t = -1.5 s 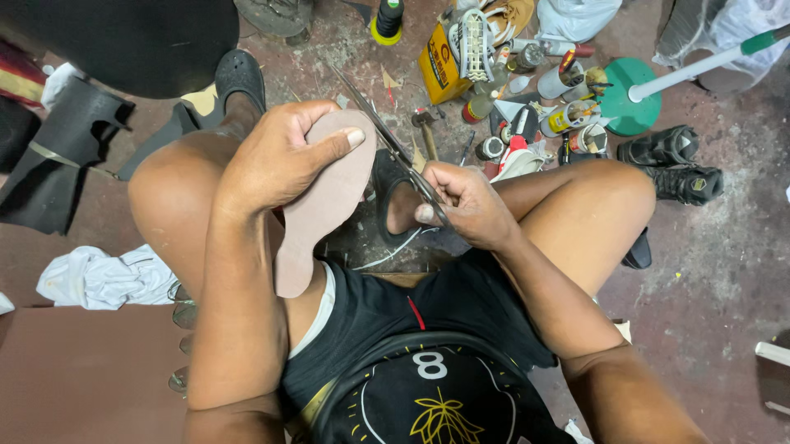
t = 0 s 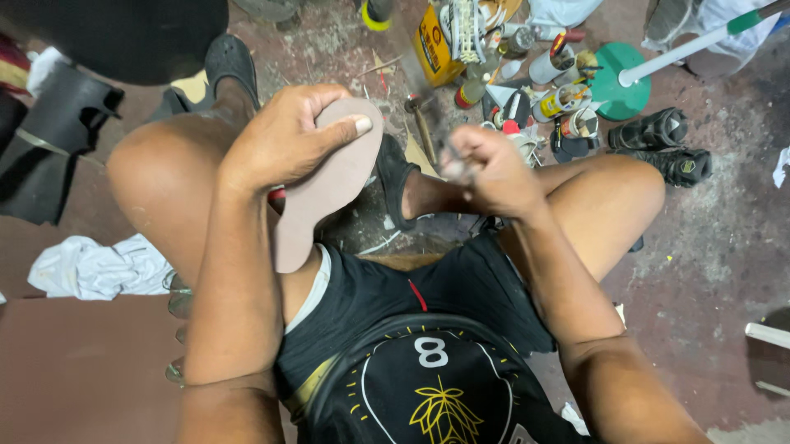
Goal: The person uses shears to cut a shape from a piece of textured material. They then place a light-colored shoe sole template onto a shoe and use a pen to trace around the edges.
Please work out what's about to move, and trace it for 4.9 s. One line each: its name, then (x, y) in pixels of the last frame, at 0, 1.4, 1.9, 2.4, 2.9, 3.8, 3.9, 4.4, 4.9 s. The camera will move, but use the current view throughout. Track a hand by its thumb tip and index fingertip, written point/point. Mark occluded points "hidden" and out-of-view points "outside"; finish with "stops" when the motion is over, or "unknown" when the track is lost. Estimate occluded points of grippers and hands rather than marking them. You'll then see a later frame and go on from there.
metal shears: (442, 146) (430, 123) (441, 114) hidden hidden hidden hidden (399, 199) (399, 199)
brown textured sole cutout: (330, 180) (345, 189) (340, 176) (313, 91) (298, 114) (260, 146) (269, 144) (521, 106) (510, 150)
white sneaker with glue-stained sole: (523, 148) (523, 148) (523, 148) (523, 148) (523, 148) (523, 148) (523, 148) (504, 175) (499, 182)
left hand: (366, 126)/(361, 126) (384, 125)/(386, 127) (366, 103)/(369, 107) (218, 17)/(261, 48) (213, 56)/(253, 52) (111, 40)/(246, 112) (121, 43)/(263, 98) (213, 129)/(196, 105) (227, 149)/(209, 128)
right hand: (439, 169)/(449, 164) (476, 193)/(472, 170) (463, 155)/(480, 150) (455, 150)/(457, 161) (424, 116)/(427, 124) (538, 106)/(531, 105) (444, 179)/(464, 134) (517, 156)/(509, 147) (502, 156)/(507, 152)

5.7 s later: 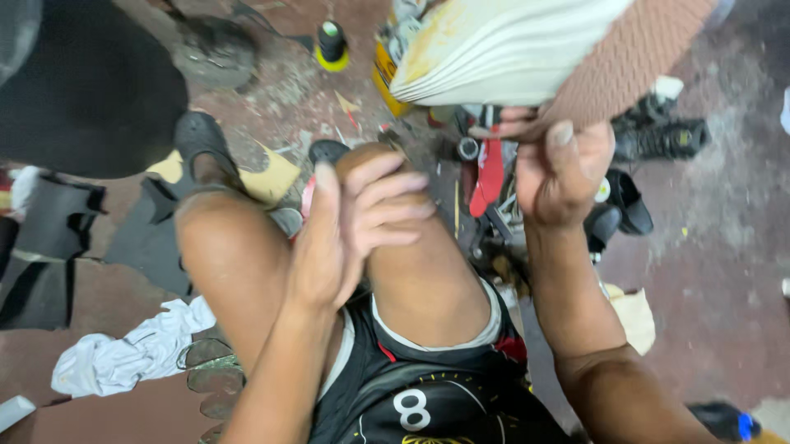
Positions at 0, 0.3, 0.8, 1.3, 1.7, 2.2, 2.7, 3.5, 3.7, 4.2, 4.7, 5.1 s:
brown textured sole cutout: (623, 62) (463, 261) (347, 159) (269, 204) (207, 204) (240, 195) (345, 131) (322, 117) (303, 127) (55, 205) (197, 174) (232, 179)
white sneaker with glue-stained sole: (506, 52) (325, 163) (253, 190) (256, 224) (211, 212) (74, 255) (225, 324) (301, 304) (301, 304) (301, 304) hidden hidden
white sneaker with glue-stained sole: (262, 233) (262, 233) (262, 233) (262, 233) (262, 233) (262, 233) (262, 233) (261, 235) (186, 264) (142, 206) (220, 174) (260, 162)
left hand: (320, 172)/(396, 163) (199, 128)/(241, 75) (154, 191)/(181, 133) (125, 198)/(180, 149) (103, 196)/(136, 153) outside (186, 295)/(173, 295) (236, 237)/(230, 246) (177, 281)/(192, 270) (137, 224)/(152, 194) (192, 171)/(223, 146) (244, 173)/(266, 152)
right hand: (554, 130)/(541, 100) (454, 249)/(458, 227) (413, 233)/(382, 216) (304, 241)/(320, 213) (292, 254)/(298, 214) (356, 202)/(339, 190) (400, 149)/(389, 134) (385, 140)/(344, 121) (370, 158)/(334, 135) (238, 289)/(188, 247) (292, 245)/(289, 173) (301, 245)/(315, 141)

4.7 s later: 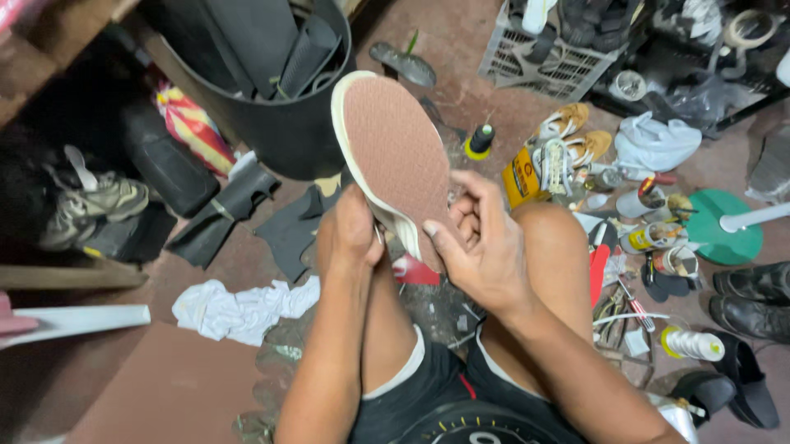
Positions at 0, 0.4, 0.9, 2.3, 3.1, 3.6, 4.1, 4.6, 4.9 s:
brown textured sole cutout: (397, 163) (414, 174) (424, 191) (409, 198) (394, 199) (391, 205) (403, 211) (384, 196) (393, 199)
white sneaker with glue-stained sole: (380, 179) (408, 181) (420, 194) (406, 201) (392, 200) (391, 205) (401, 212) (384, 196) (393, 205)
left hand: (366, 170)/(390, 162) (395, 184)/(413, 177) (416, 175)/(392, 109) (374, 178)/(374, 130) (337, 154)/(361, 149) (325, 163)/(353, 151) (371, 186)/(369, 150) (346, 164)/(343, 134) (361, 169)/(360, 141)
right hand: (432, 232)/(452, 182) (435, 236)/(478, 168) (440, 250)/(476, 183) (423, 261)/(459, 186) (415, 260)/(440, 188) (418, 262)/(437, 195) (419, 268)/(447, 201) (412, 252)/(434, 184) (408, 244)/(438, 169)

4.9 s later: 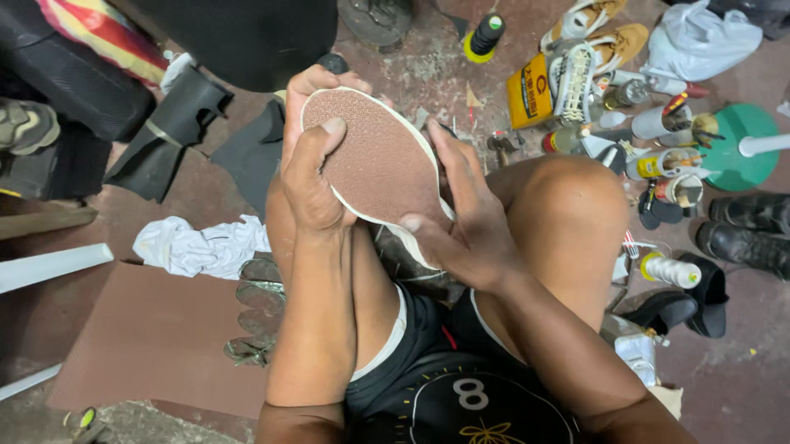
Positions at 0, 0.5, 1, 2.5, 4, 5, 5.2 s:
brown textured sole cutout: (380, 166) (389, 171) (386, 171) (388, 169) (362, 154) (359, 157) (347, 161)
white sneaker with glue-stained sole: (380, 173) (388, 183) (384, 176) (385, 173) (367, 154) (357, 164) (353, 161)
left hand: (334, 127)/(332, 83) (350, 129)/(350, 84) (347, 121)/(354, 88) (336, 89)/(353, 71) (287, 74)/(314, 63) (280, 73)/(309, 68) (266, 88)/(292, 71)
right hand: (400, 222)/(440, 122) (408, 201)/(430, 131) (402, 197)/(435, 121) (416, 189)/(421, 121) (411, 237)/(413, 152) (421, 226)/(411, 166) (416, 243)/(416, 167)

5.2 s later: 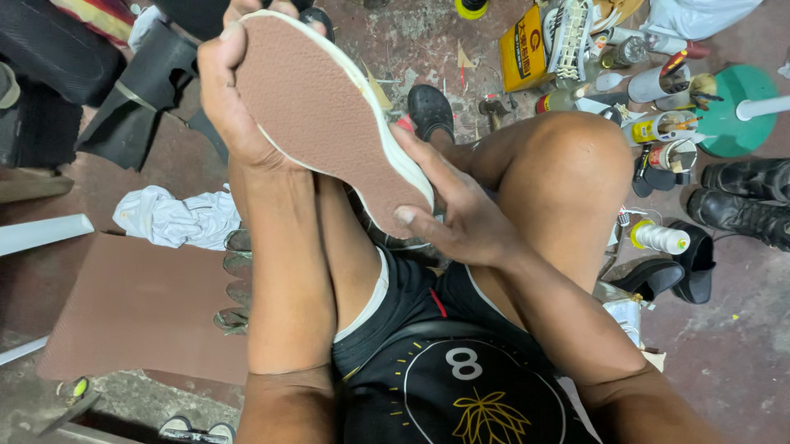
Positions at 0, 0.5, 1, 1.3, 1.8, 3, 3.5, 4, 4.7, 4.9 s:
brown textured sole cutout: (327, 121) (334, 118) (343, 106) (344, 114) (332, 110) (358, 147) (349, 150) (354, 127) (379, 143) (390, 159)
white sneaker with glue-stained sole: (333, 121) (338, 116) (343, 111) (341, 124) (333, 112) (353, 144) (346, 147) (352, 133) (376, 139) (389, 154)
left hand: (232, 33)/(260, 13) (237, 30)/(263, 22) (250, 23)/(278, 24) (242, 29)/(283, 34) (228, 31)/(258, 15) (270, 101)/(259, 42) (267, 108)/(261, 59) (277, 59)/outside (324, 91)/outside (359, 112)/(338, 8)
right hand: (403, 212)/(403, 129) (409, 203)/(405, 129) (416, 180)/(406, 122) (416, 172)/(396, 124) (416, 193)/(403, 121) (436, 211)/(424, 141) (438, 213)/(424, 145) (437, 199)/(421, 133) (431, 171)/(418, 92) (411, 154)/(414, 135)

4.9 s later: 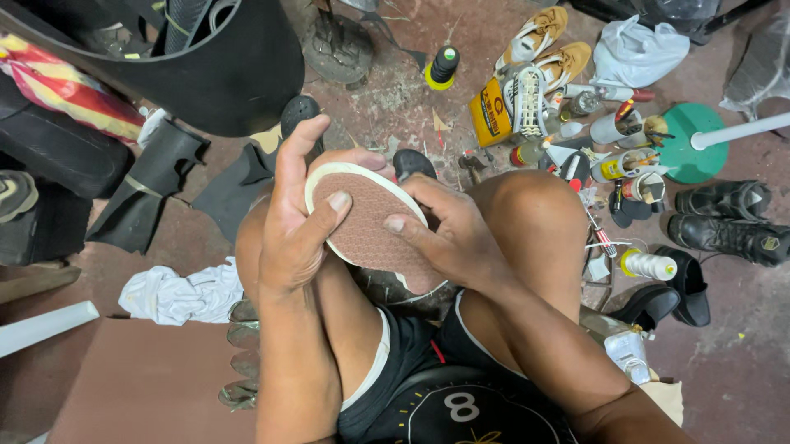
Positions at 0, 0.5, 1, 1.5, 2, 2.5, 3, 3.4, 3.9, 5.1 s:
brown textured sole cutout: (374, 231) (391, 223) (367, 188) (351, 194) (342, 202) (344, 197) (354, 194) (365, 189) (366, 190) (330, 186)
white sneaker with glue-stained sole: (373, 227) (383, 229) (364, 194) (351, 196) (348, 201) (350, 195) (355, 189) (362, 185) (363, 187) (329, 189)
left hand: (344, 201)/(321, 119) (352, 168)/(342, 114) (360, 182)/(346, 129) (336, 188)/(326, 138) (321, 197)/(318, 138) (331, 204)/(320, 138) (352, 206)/(332, 140) (364, 201)/(345, 149) (364, 200)/(345, 140) (329, 193)/(298, 148)
right hand: (392, 224)/(394, 206) (401, 200)/(387, 196) (384, 161)/(377, 164) (389, 192)/(371, 165) (387, 199)/(365, 170) (392, 194)/(371, 169) (397, 196)/(381, 167) (399, 181)/(393, 141) (395, 181)/(396, 136) (503, 246)/(499, 252)

